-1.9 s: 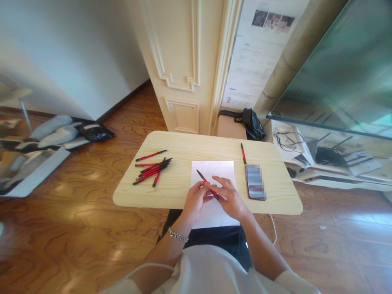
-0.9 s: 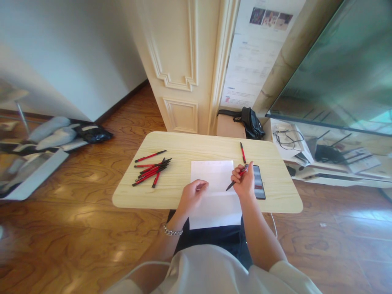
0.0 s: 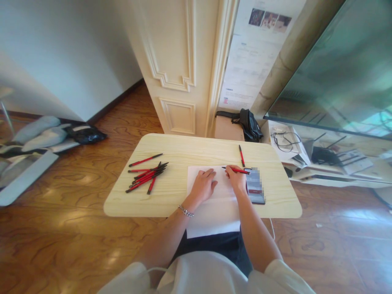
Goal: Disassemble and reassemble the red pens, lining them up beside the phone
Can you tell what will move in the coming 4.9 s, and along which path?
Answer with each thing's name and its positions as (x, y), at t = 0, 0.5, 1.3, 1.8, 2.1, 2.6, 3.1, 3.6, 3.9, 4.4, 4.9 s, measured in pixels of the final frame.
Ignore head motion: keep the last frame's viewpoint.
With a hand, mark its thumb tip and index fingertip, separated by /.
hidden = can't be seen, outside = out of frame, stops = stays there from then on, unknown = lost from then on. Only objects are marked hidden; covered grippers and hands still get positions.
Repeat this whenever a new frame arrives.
red pen with black ends: (236, 170) (234, 169) (246, 169) (246, 172) (243, 171) (230, 182) (239, 183) (248, 153) (246, 155) stops
left hand: (216, 182)/(217, 174) (216, 182)/(218, 174) (216, 182)/(217, 174) (215, 183)/(217, 178) (225, 196)/(227, 193) (223, 181)/(227, 182) (239, 182)/(240, 183) (223, 185)/(222, 181) (219, 187)/(219, 183) (219, 190)/(218, 187) (218, 191)/(218, 187)
right hand: (228, 167)/(228, 167) (226, 168)/(225, 169) (241, 162)/(236, 165) (259, 163)/(247, 172) (260, 163)/(246, 163) (243, 191)/(240, 185) (242, 189)/(238, 187) (249, 156)/(249, 157) (246, 157)/(247, 159) stops

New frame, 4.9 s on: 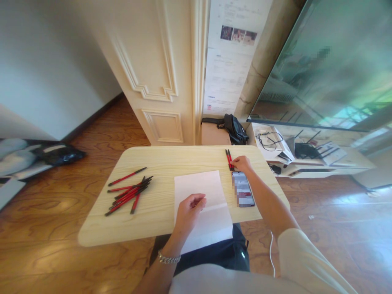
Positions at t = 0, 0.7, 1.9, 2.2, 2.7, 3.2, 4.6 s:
red pen (barrel): (122, 189) (122, 189) (125, 186) (161, 191) (197, 198) (197, 203) (198, 205)
black pen tip section: hidden hidden hidden (165, 176) (196, 188) stops
left hand: (205, 200)/(205, 197) (185, 204)/(186, 199) (120, 190)/(125, 188) (162, 199)/(163, 196) (199, 206)/(198, 206) (190, 205)/(189, 209) (197, 203)/(204, 206)
right hand: (231, 162)/(233, 164) (231, 158)/(233, 163) (222, 190)/(221, 189) (221, 191)/(219, 190) (221, 196)/(218, 196) (218, 195)/(215, 196) (199, 189)/(194, 192)

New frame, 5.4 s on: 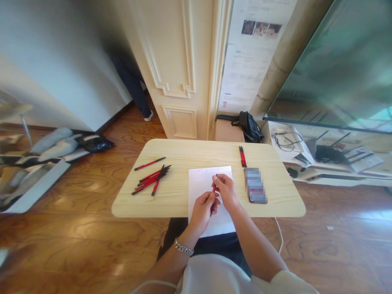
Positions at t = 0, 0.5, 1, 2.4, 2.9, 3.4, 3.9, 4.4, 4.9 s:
red pen (barrel): (214, 195) (213, 197) (212, 198) (209, 206) (201, 206) (208, 206) (203, 206) (206, 205) (207, 207)
black pen tip section: (216, 180) (215, 181) (214, 180) (220, 167) (208, 181) stops
thin pen ink refill: hidden hidden hidden (211, 187) (200, 187) (202, 187) (203, 187) (210, 185) (216, 184)
left hand: (214, 194)/(218, 198) (214, 194)/(218, 192) (214, 194)/(217, 192) (212, 200)/(214, 194) (204, 198)/(206, 192) (211, 198)/(212, 193) (207, 199)/(208, 194) (209, 199)/(211, 193) (210, 200)/(212, 193)
right hand: (217, 177)/(214, 179) (218, 178)/(214, 178) (216, 180)/(213, 180) (220, 166)/(220, 164) (207, 182)/(209, 184) (211, 182)/(210, 185) (214, 181)/(215, 185) (212, 186)/(211, 190) (216, 180)/(217, 184)

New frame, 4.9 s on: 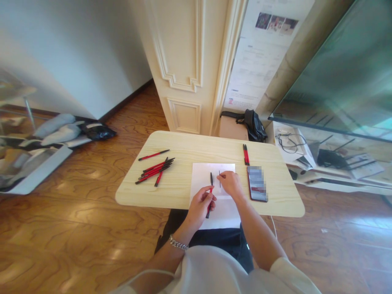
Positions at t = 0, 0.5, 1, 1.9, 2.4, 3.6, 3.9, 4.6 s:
red pen (barrel): (209, 201) (210, 200) (215, 199) (215, 198) (226, 183) (228, 181) (227, 178) (215, 185)
left hand: (213, 194)/(214, 188) (213, 188)/(212, 187) (217, 189)/(214, 193) (215, 188)/(216, 188) (220, 188)/(219, 185) (204, 185)/(205, 187) (206, 186)/(207, 187) (218, 188)/(218, 183)
right hand: (219, 176)/(219, 179) (220, 179)/(217, 184) (220, 184)/(214, 185) (226, 180)/(224, 181) (227, 185)/(227, 183) (233, 180)/(231, 178) (225, 176)/(228, 177) (220, 183)/(216, 182)

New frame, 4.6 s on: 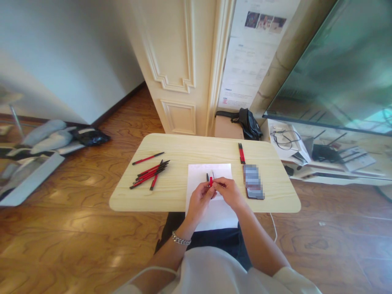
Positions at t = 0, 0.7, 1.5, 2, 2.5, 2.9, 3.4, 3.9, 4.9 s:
red pen (barrel): (211, 185) (206, 188) (208, 189) (207, 189) (205, 188) (208, 189) (208, 189) (208, 189) (200, 187)
thin pen ink refill: (213, 175) (213, 175) (213, 175) (213, 175) (210, 175) (220, 168) (213, 176) (212, 177) (200, 176)
left hand: (213, 189)/(213, 184) (210, 189)/(209, 188) (213, 192)/(213, 189) (211, 192)/(211, 188) (209, 191)/(209, 188) (212, 192)/(212, 189) (212, 192)/(212, 189) (211, 192)/(211, 189) (204, 191)/(203, 188)
right hand: (215, 184)/(211, 183) (220, 177)/(218, 178) (216, 179)/(214, 178) (218, 180)/(215, 177) (215, 177)/(216, 179) (224, 168)/(223, 166) (215, 179)/(213, 180) (214, 180)/(213, 182) (210, 178)/(209, 176)

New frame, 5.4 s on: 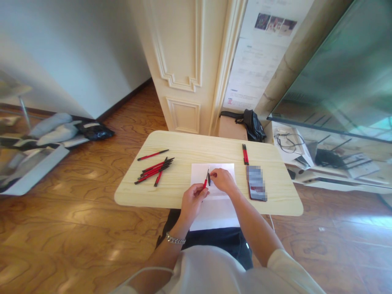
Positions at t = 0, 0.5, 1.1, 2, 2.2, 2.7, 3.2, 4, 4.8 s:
red pen (barrel): (204, 186) (204, 186) (210, 188) (205, 186) (205, 186) (210, 188) (210, 189) (210, 188) (214, 188)
black pen tip section: (209, 180) (209, 180) (209, 180) (209, 180) (207, 177) (225, 161) (224, 164) (218, 173) (220, 174)
thin pen ink refill: (208, 174) (207, 174) (217, 176) (209, 173) (208, 172) (216, 175) (217, 176) hidden hidden
left hand: (207, 190)/(206, 187) (208, 189)/(206, 186) (214, 192)/(214, 189) (209, 191)/(208, 188) (208, 190)/(207, 188) (213, 192)/(213, 189) (213, 192)/(213, 190) (214, 192)/(214, 189) (218, 191)/(215, 190)
right hand: (212, 176)/(210, 176) (214, 179)/(213, 178) (225, 164)/(224, 162) (211, 176)/(211, 173) (207, 179)/(208, 178) (228, 160)/(226, 159) (226, 162)/(225, 160) (220, 171)/(218, 169) (218, 177)/(217, 176)

